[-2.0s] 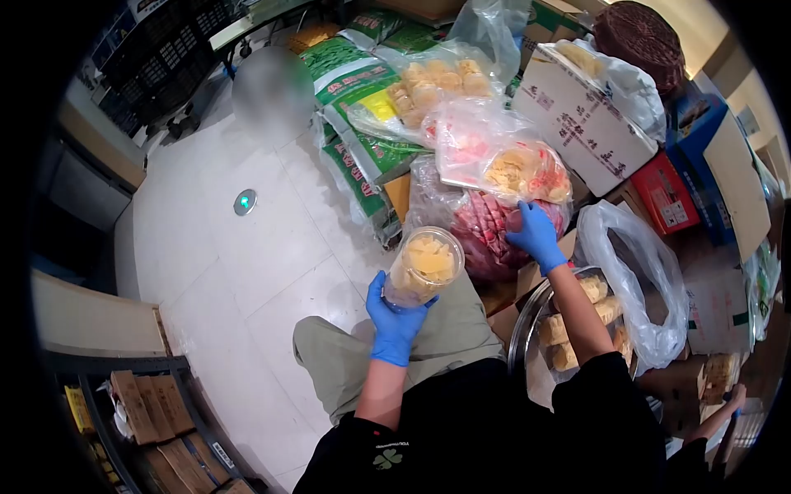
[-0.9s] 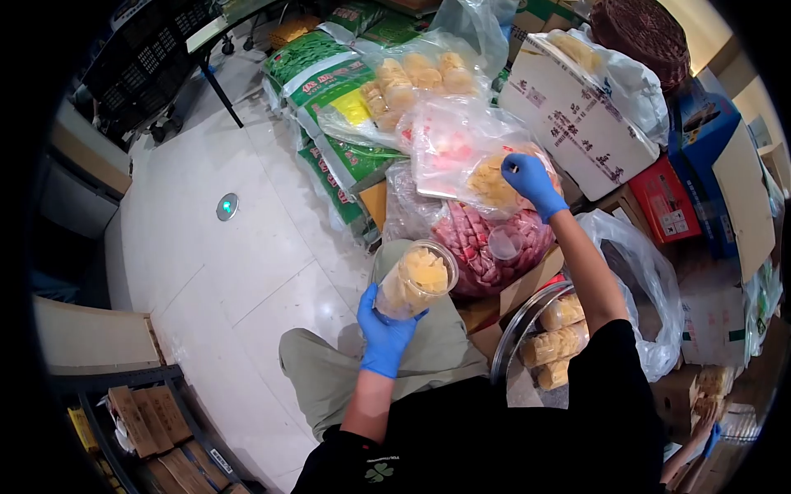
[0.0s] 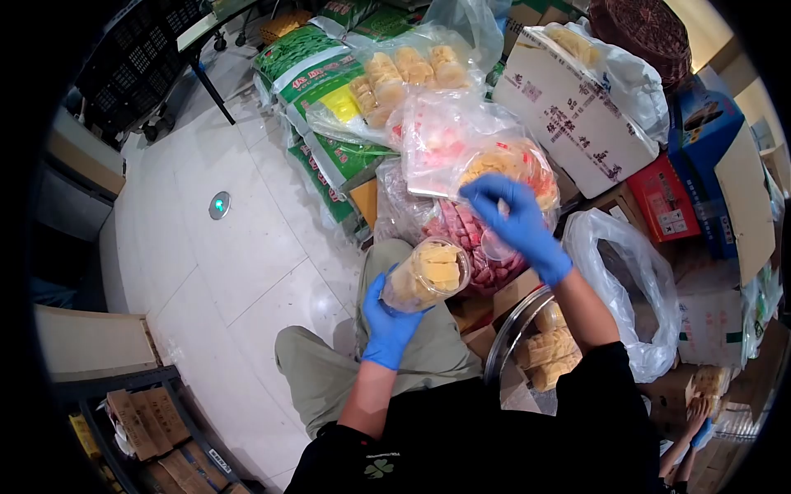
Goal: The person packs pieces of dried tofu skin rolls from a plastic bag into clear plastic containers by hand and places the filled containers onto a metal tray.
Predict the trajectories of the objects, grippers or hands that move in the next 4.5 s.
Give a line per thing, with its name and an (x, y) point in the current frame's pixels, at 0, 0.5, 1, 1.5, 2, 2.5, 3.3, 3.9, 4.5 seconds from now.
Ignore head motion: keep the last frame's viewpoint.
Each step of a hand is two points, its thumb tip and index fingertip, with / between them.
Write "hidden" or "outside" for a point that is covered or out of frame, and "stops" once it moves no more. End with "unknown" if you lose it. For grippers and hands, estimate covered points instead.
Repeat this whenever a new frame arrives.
clear plastic container: (424, 275) (420, 278) (416, 280) (413, 289) (413, 292) (416, 293) (404, 286) (395, 309) (373, 328)
clear plastic lid: (497, 245) (497, 245) hidden hidden hidden hidden (488, 234) (428, 300) (414, 323)
dried tofu skin piece: hidden (484, 176) (432, 278) (420, 305) (421, 312) (426, 300) (424, 267) hidden hidden
right hand: (481, 178)/(474, 170) (485, 176)/(484, 168) (448, 259)/(436, 246) (438, 315)/(427, 278) (432, 323)/(430, 299) (440, 312)/(433, 297) (486, 249)/(484, 206) (424, 335)/(440, 291) (403, 333)/(396, 272)

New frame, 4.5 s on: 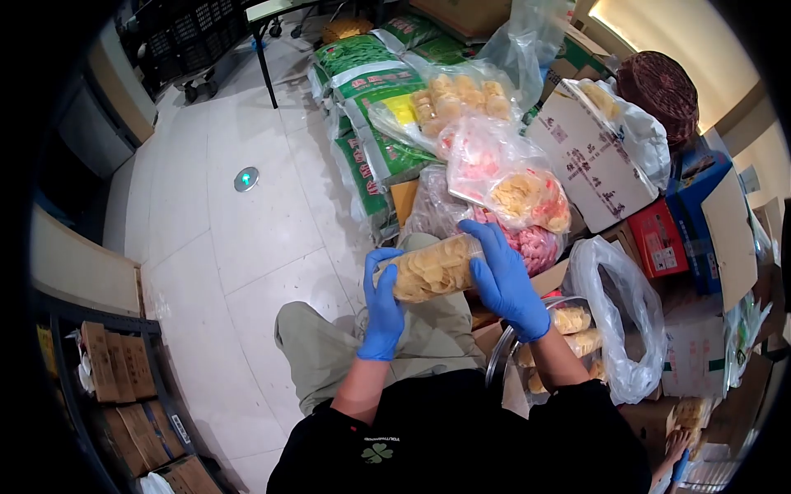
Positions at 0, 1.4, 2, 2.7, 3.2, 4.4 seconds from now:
clear plastic container: (433, 269) (428, 279) (439, 274) (527, 320) (516, 396) hidden
clear plastic lid: (477, 258) (483, 272) (487, 256) (543, 281) (520, 365) hidden
left hand: (391, 263)/(399, 251) (395, 285)/(390, 260) (397, 263)/(413, 257) (471, 304)/(484, 312) (452, 306)/(459, 309) (330, 314)/(344, 312)
right hand: (466, 265)/(467, 220) (538, 266)/(508, 223) (494, 266)/(491, 229) (573, 281)/(536, 277) (549, 351)/(552, 344) (275, 307)/(275, 294)

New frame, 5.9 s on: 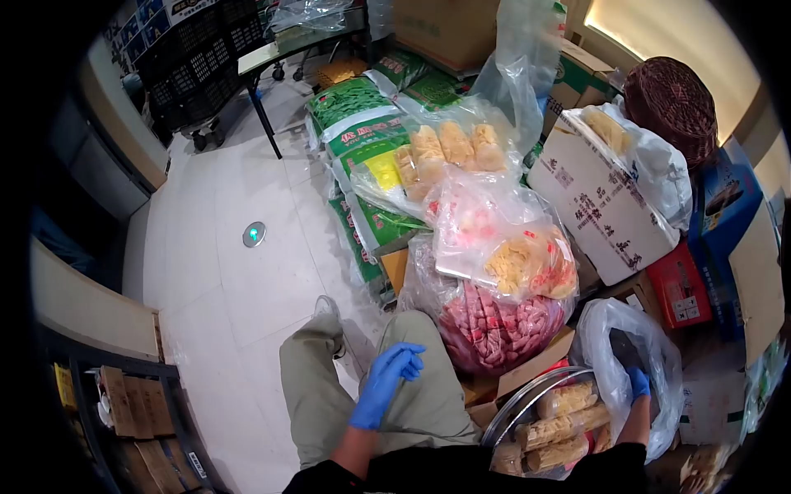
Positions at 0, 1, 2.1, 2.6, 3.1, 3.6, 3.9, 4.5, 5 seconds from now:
clear plastic container: hidden (389, 414) (340, 452) (390, 404) (396, 391) (423, 365) (458, 335) (462, 322) (436, 369)
clear plastic lid: hidden (368, 444) (323, 441) (444, 331) (422, 300) (422, 300) (422, 300) hidden hidden
dried tofu skin piece: hidden hidden hidden hidden hidden (515, 249) (519, 253) (476, 317) (434, 375)
left hand: (406, 348)/(421, 346) (388, 432)/(372, 396) (345, 435)/(378, 413) (394, 391)/(398, 367) (410, 404)/(386, 349) (438, 377)/(415, 326) (475, 345)/(448, 299) (485, 344)/(449, 292) (471, 380)/(411, 344)
right hand: (633, 362)/(629, 361) (393, 369)/(381, 374) (369, 413)/(348, 374) (448, 325)/(446, 308) (518, 246)/(516, 243) (523, 245)/(520, 244) (525, 252)/(524, 245) (492, 311)/(476, 304) (492, 364)/(474, 351)

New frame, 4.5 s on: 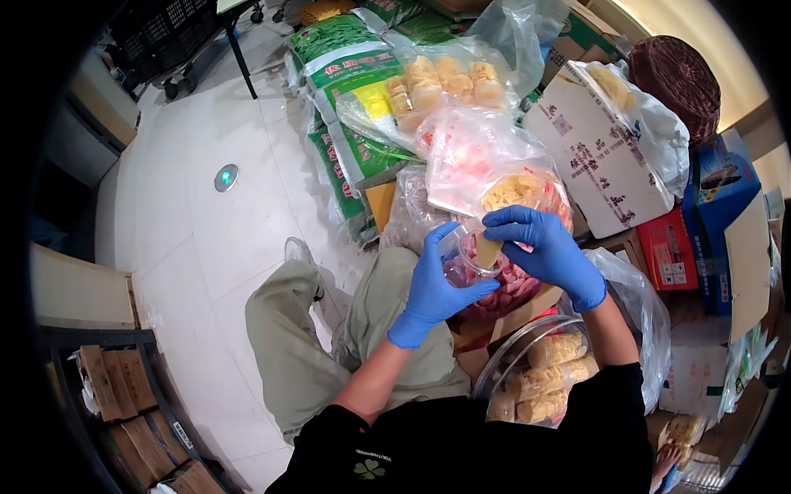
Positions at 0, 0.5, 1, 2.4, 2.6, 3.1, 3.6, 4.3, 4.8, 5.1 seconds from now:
clear plastic container: (470, 256) (450, 306) (446, 313) (462, 299) (462, 291) (459, 290) (462, 287) (465, 277) (481, 252) (480, 254)
dried tofu skin piece: (488, 249) (447, 314) (457, 321) hidden hidden hidden hidden hidden hidden hidden
dried tofu skin piece: hidden hidden hidden hidden hidden hidden hidden (514, 193) (526, 196) (502, 244)
left hand: (494, 281)/(454, 222) (484, 320)/(425, 276) (474, 333)/(411, 284) (489, 319)/(453, 263) (486, 318)/(444, 254) (480, 320)/(442, 257) (484, 316)/(444, 259) (486, 296)/(448, 240) (500, 271)/(467, 219) (503, 275)/(464, 224)
right hand: (505, 244)/(490, 234) (528, 298)/(510, 281) (511, 201)/(504, 191) (513, 276)/(505, 259) (520, 238)/(511, 223) (507, 203)/(511, 191) (488, 197)/(496, 188) (514, 193)/(514, 183) (528, 216)/(523, 201) (512, 254)/(498, 233)

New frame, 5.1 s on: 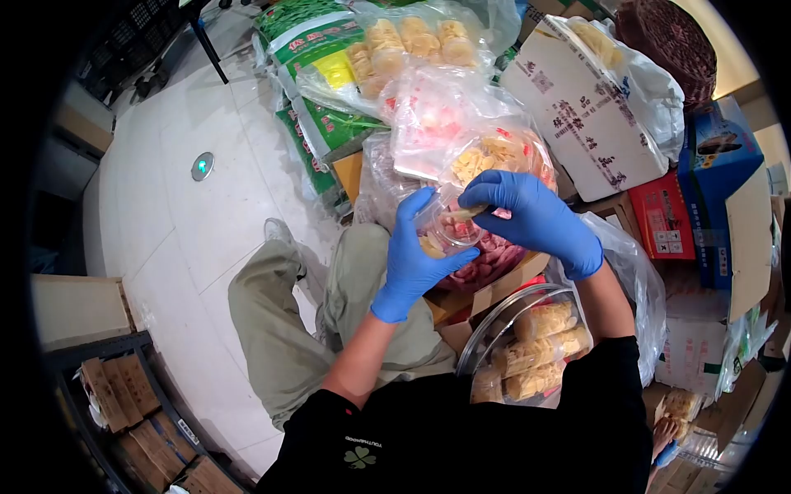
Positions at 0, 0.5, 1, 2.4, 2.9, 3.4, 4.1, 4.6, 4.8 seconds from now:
clear plastic container: (446, 225) (437, 243) (429, 251) (437, 246) (456, 210) (450, 244) (411, 207) (426, 202) (439, 209)
dried tofu skin piece: (467, 212) (444, 243) (426, 254) hidden hidden hidden hidden hidden hidden
dried tofu skin piece: hidden hidden hidden (479, 162) (489, 185) (446, 244) hidden hidden hidden
left hand: (474, 247)/(426, 192) (475, 264)/(414, 205) (456, 284)/(395, 209) (460, 268)/(413, 211) (479, 232)/(438, 183) (478, 271)/(420, 200) (447, 229)/(374, 167) (459, 234)/(386, 161) (468, 237)/(403, 164)
right hand: (480, 224)/(462, 201) (474, 262)/(463, 235) (517, 180)/(503, 171) (487, 162)/(480, 149) (490, 189)/(480, 165) (532, 164)/(511, 157) (468, 166)/(474, 149) (474, 174)/(473, 157) (467, 172)/(468, 157)

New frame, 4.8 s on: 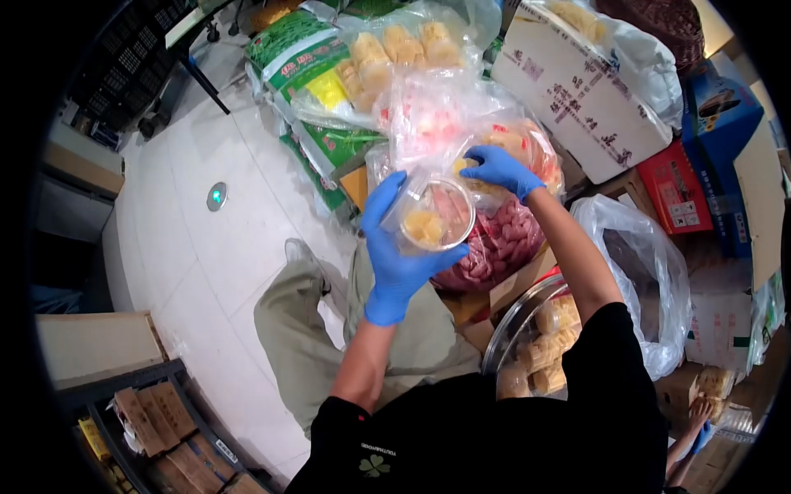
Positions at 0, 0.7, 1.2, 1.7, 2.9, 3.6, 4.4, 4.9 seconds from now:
clear plastic container: (431, 215) (451, 199) (465, 189) (465, 192) (460, 227) (455, 247) (410, 237) (399, 239)
bunch of dried tofu skin pieces: (465, 165) (505, 158) (477, 174) (466, 208) hidden hidden hidden hidden
left hand: (464, 239)/(391, 177) (477, 216)/(430, 168) (488, 206)/(438, 155) (495, 216)/(437, 161) (482, 251)/(451, 205) (468, 272)/(452, 226) (438, 255)/(387, 213) (429, 257)/(374, 215)
right hand: (467, 172)/(467, 156) (503, 152)/(503, 144) (487, 175)/(484, 155) (488, 161)/(479, 144) (485, 277)/(490, 244) (478, 300)/(457, 280) (493, 174)/(476, 176) (493, 190)/(483, 174)

